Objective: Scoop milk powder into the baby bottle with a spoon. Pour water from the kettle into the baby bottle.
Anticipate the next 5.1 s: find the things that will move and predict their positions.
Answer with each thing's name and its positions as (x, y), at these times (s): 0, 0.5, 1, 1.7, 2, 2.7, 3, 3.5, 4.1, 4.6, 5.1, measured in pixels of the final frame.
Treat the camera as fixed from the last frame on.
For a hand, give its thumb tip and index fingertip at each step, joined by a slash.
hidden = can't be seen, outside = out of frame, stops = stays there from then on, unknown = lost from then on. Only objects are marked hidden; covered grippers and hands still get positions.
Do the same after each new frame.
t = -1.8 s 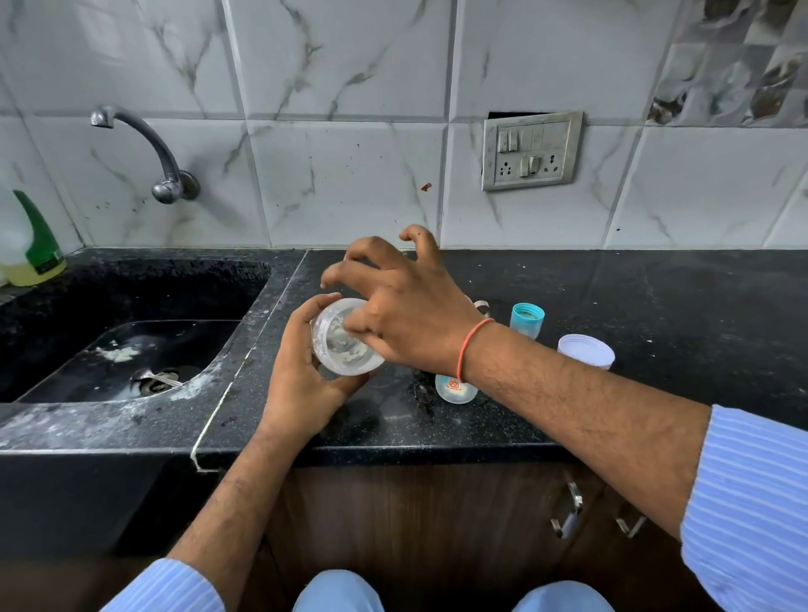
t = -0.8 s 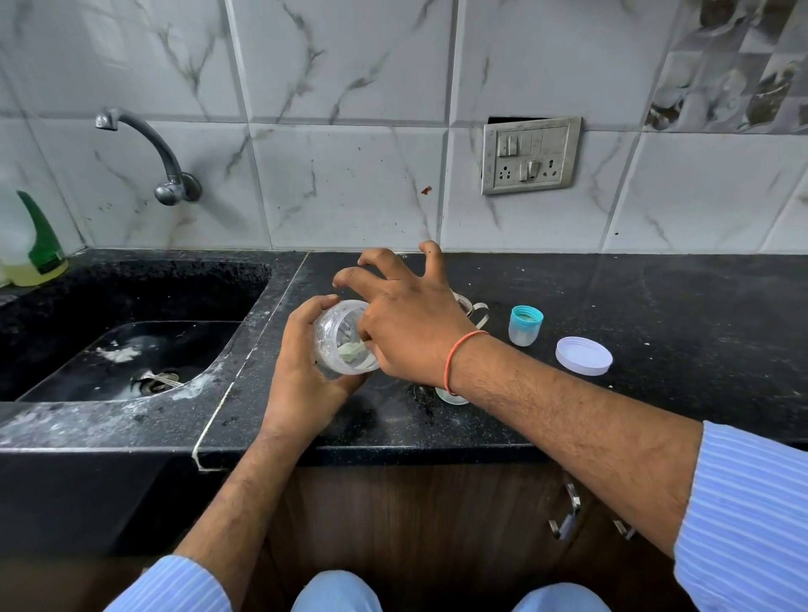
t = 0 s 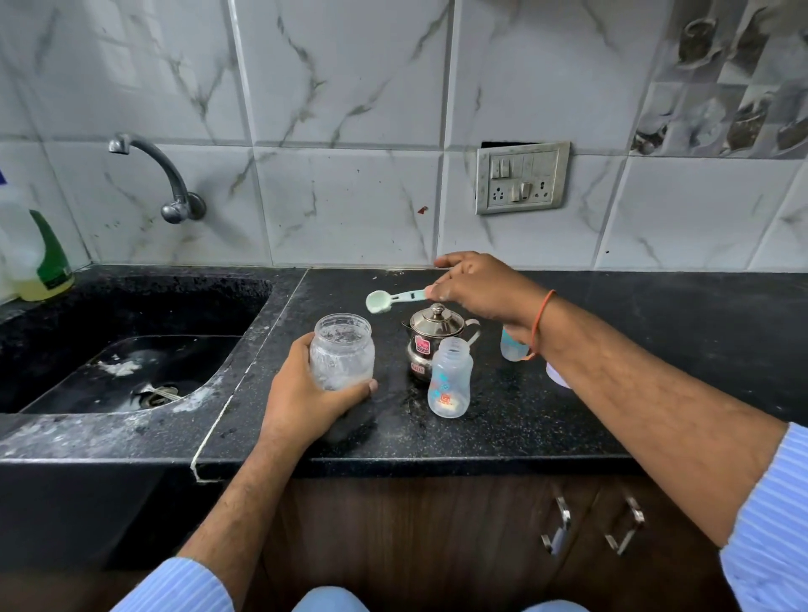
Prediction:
pale green measuring scoop: (394, 299) (477, 322) (471, 343) (468, 338) (458, 316) (343, 338) (350, 361) stops
left hand: (374, 385)/(323, 335) (393, 385)/(360, 337) (471, 401)/(441, 366) (470, 402)/(437, 365) (471, 401)/(437, 366) (469, 400)/(438, 372) (469, 399)/(439, 367) (473, 401)/(440, 373) (462, 411)/(440, 376) stops
right hand: (421, 293)/(421, 296) (509, 314)/(514, 325) (503, 339)/(507, 339) (505, 341)/(509, 342) (490, 320)/(494, 329) (347, 316)/(350, 321) (361, 298)/(354, 303) (495, 307)/(483, 307) (470, 317)/(466, 333) (459, 319)/(465, 338) (456, 320)/(469, 342)

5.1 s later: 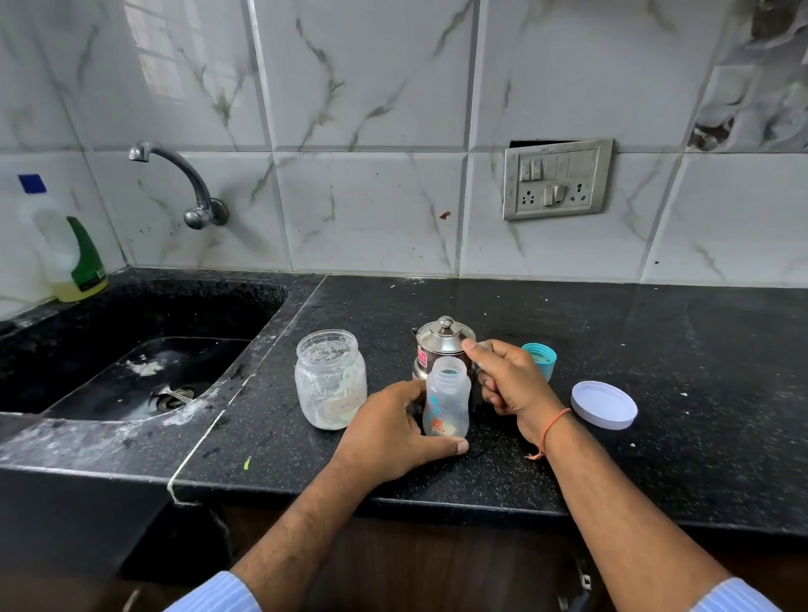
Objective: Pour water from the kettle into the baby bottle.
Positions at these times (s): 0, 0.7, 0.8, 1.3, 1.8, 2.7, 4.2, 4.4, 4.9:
small steel kettle: (444, 350) (457, 348) (463, 347) (503, 351) (518, 363) (511, 367) (510, 358) stops
right hand: (464, 340)/(477, 366) (489, 332)/(483, 356) (496, 328)/(484, 350) (544, 299)/(522, 338) (545, 303)/(546, 351) (517, 305)/(543, 351) (501, 295)/(528, 332) stops

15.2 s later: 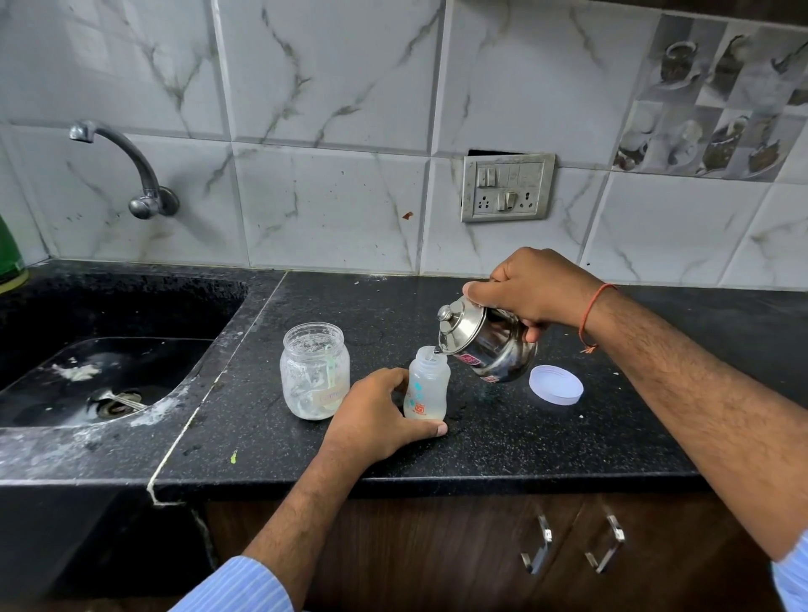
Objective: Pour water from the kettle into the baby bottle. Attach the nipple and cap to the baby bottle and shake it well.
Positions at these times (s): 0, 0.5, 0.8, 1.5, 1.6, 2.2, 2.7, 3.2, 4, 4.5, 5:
small steel kettle: (485, 339) (485, 343) (487, 354) (468, 368) (461, 364) (445, 349) (432, 337) stops
bottle nipple with teal ring: hidden hidden hidden (506, 343) (506, 343) (506, 343) (506, 343) (506, 343) (479, 360) (489, 369) (479, 378)
translucent bottle cap: hidden hidden hidden hidden hidden hidden (507, 359) (507, 359) (496, 373) (481, 387) (473, 398)
right hand: (466, 287)/(501, 311) (473, 289)/(503, 320) (496, 302)/(522, 345) (506, 336)/(489, 361) (498, 333)/(483, 354) (442, 375)/(485, 329) (434, 365)/(487, 317) (489, 354)/(524, 332) (469, 383)/(482, 340) (471, 382)/(487, 361) (463, 391)/(471, 367)

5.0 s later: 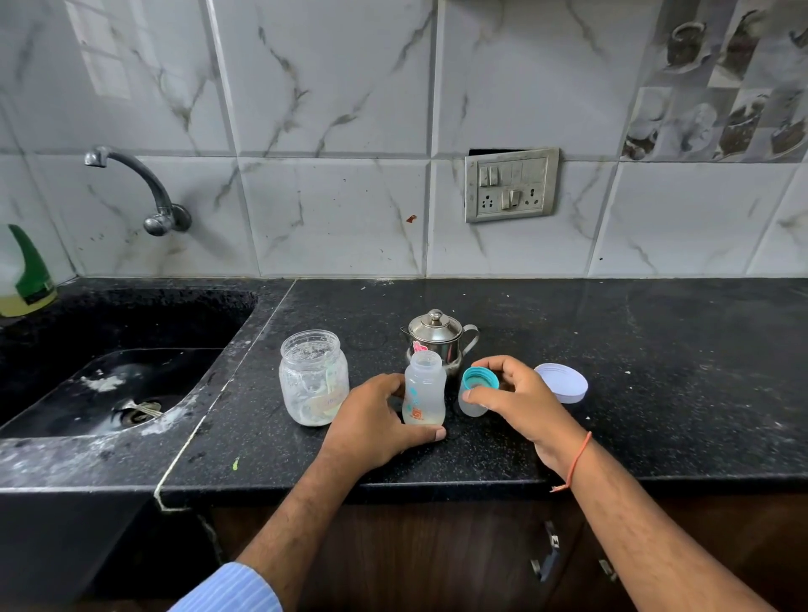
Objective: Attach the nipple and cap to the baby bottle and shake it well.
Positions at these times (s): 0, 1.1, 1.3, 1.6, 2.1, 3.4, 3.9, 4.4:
bottle nipple with teal ring: (478, 381) (457, 352) (438, 347) (424, 354) stops
right hand: (463, 394)/(470, 370) (441, 379)/(432, 331) (427, 379)/(416, 322) (413, 386)/(410, 345) (425, 376)/(417, 341) (426, 368)/(417, 338) (428, 363)/(415, 337) (408, 388)/(426, 344)

